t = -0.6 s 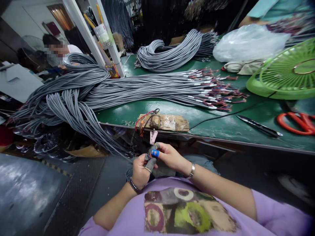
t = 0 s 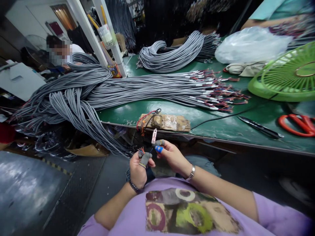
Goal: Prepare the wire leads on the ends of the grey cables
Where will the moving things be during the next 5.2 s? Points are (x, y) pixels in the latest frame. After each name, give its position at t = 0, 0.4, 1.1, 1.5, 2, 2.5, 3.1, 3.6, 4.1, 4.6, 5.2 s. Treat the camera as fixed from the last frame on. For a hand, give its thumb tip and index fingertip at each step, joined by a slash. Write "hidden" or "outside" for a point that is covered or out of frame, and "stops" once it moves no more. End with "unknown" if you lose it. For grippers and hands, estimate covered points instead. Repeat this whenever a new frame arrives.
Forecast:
grey cable with coloured leads: (142, 153) (148, 155) (149, 154) (144, 148) (148, 144) (146, 147) (148, 150) (151, 158) (153, 149) (154, 152) hidden
left hand: (149, 154)/(149, 157) (155, 157)/(155, 161) (154, 156)/(156, 160) (150, 151)/(151, 154) (154, 147)/(154, 151) (153, 149)/(153, 154) (152, 154)/(151, 153) (152, 158)/(151, 155) (152, 152)/(151, 149) (153, 153)/(152, 151) (150, 152)/(145, 142)
right hand: (155, 147)/(156, 147) (153, 151)/(156, 153) (153, 151)/(156, 155) (156, 134)/(152, 142) (156, 129)/(154, 138) (159, 136)/(155, 145) (155, 148)/(158, 152) (158, 134)/(155, 142) (156, 129)/(152, 137) (159, 129)/(154, 138) (168, 139)/(167, 141)

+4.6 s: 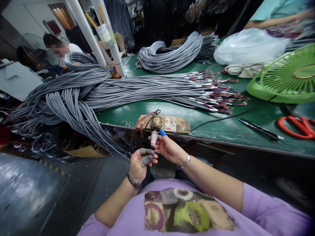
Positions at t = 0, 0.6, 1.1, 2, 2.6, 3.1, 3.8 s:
left hand: (152, 155)/(151, 153) (149, 154)/(144, 144) (121, 121)/(119, 115) (117, 112)/(111, 108) (119, 115)/(117, 112) (118, 116)/(117, 114) (117, 128)/(121, 116)
right hand: (159, 130)/(153, 139) (168, 141)/(166, 143) (182, 123)/(180, 125) (182, 124)/(181, 128) (182, 123)/(187, 130) (183, 124)/(185, 130) (183, 125)/(182, 129)

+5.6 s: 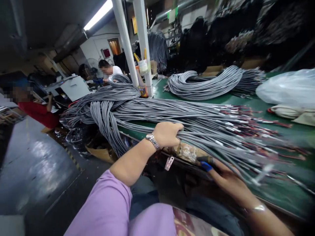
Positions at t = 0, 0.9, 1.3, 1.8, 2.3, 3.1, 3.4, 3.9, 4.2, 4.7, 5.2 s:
bunch of grey cables with coloured leads: (226, 159) (166, 181) (154, 190) (145, 183) (155, 188) (155, 188) (153, 184) (151, 183) (149, 181) (152, 182) (152, 182)
left hand: (177, 137)/(180, 133) (130, 204)/(137, 190) (161, 214)/(166, 186) (157, 184)/(163, 196) (169, 199)/(163, 206) (165, 197)/(164, 207) (166, 190)/(164, 196) (163, 187)/(162, 195) (160, 182)/(160, 190) (164, 184)/(162, 193) (164, 183)/(162, 193)
right hand: (201, 164)/(197, 158) (154, 191)/(153, 194) (143, 204)/(143, 198) (160, 209)/(162, 213) (158, 190)/(161, 190) (161, 187)/(164, 189) (167, 178)/(168, 187) (164, 184)/(167, 188) (163, 186)/(167, 189) (163, 182)/(166, 183) (163, 181)/(167, 185)

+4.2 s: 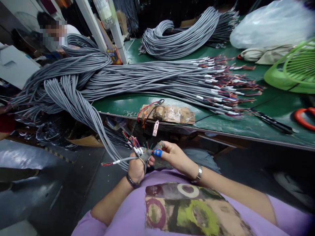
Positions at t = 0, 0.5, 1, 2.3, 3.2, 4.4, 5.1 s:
bunch of grey cables with coloured leads: (139, 152) (143, 152) (143, 152) (144, 140) (143, 143) (143, 144) (145, 141)
left hand: (150, 149)/(152, 156) (154, 150)/(154, 158) (154, 149)/(153, 158) (155, 142)/(151, 145) (155, 144)/(153, 150) (154, 145)/(152, 150) (155, 143)/(154, 147)
right hand: (153, 152)/(158, 153) (154, 149)/(156, 149) (153, 147)/(157, 150) (160, 121)/(155, 131) (157, 124)/(153, 128) (157, 124)/(153, 127) (157, 121)/(153, 126)

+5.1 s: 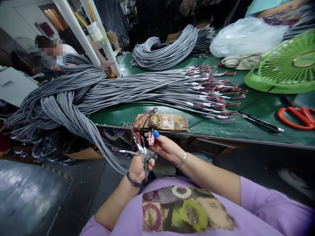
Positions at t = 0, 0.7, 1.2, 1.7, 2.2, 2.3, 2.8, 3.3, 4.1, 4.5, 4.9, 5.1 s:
bunch of grey cables with coloured leads: (142, 151) (142, 154) (141, 156) (142, 154) (141, 154) (141, 154) (140, 158) (141, 155) (145, 161) (141, 158) (138, 156) (139, 155)
left hand: (152, 153)/(152, 157) (153, 155)/(151, 159) (153, 153)/(154, 161) (154, 151)/(154, 159) (152, 151)/(153, 159) (153, 151)/(153, 158) (150, 153)/(152, 162) (152, 151)/(152, 158) (157, 160)/(156, 163) (152, 155)/(152, 161) (150, 153)/(150, 160) (151, 152)/(151, 158)
right hand: (152, 131)/(149, 136) (154, 130)/(149, 136) (153, 133)/(151, 138) (152, 129)/(149, 136) (153, 129)/(150, 136) (153, 129)/(150, 136) (152, 131)/(148, 135) (151, 128)/(149, 135) (151, 158)/(154, 160) (151, 152)/(156, 157) (159, 133)/(157, 144) (156, 130)/(151, 140)

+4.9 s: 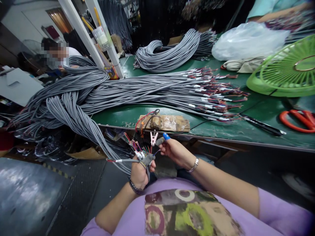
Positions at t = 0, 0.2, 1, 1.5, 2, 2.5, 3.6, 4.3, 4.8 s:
bunch of grey cables with coloured leads: (140, 156) (141, 155) (145, 151) (144, 154) (144, 152) (143, 153) (141, 154) stops
right hand: (161, 134)/(159, 144) (158, 130)/(153, 140) (155, 126)/(150, 135) (155, 130)/(151, 136) (155, 130)/(152, 137) (157, 129)/(150, 136) (157, 130)/(153, 139) (158, 128)/(151, 136) (155, 134)/(152, 142)

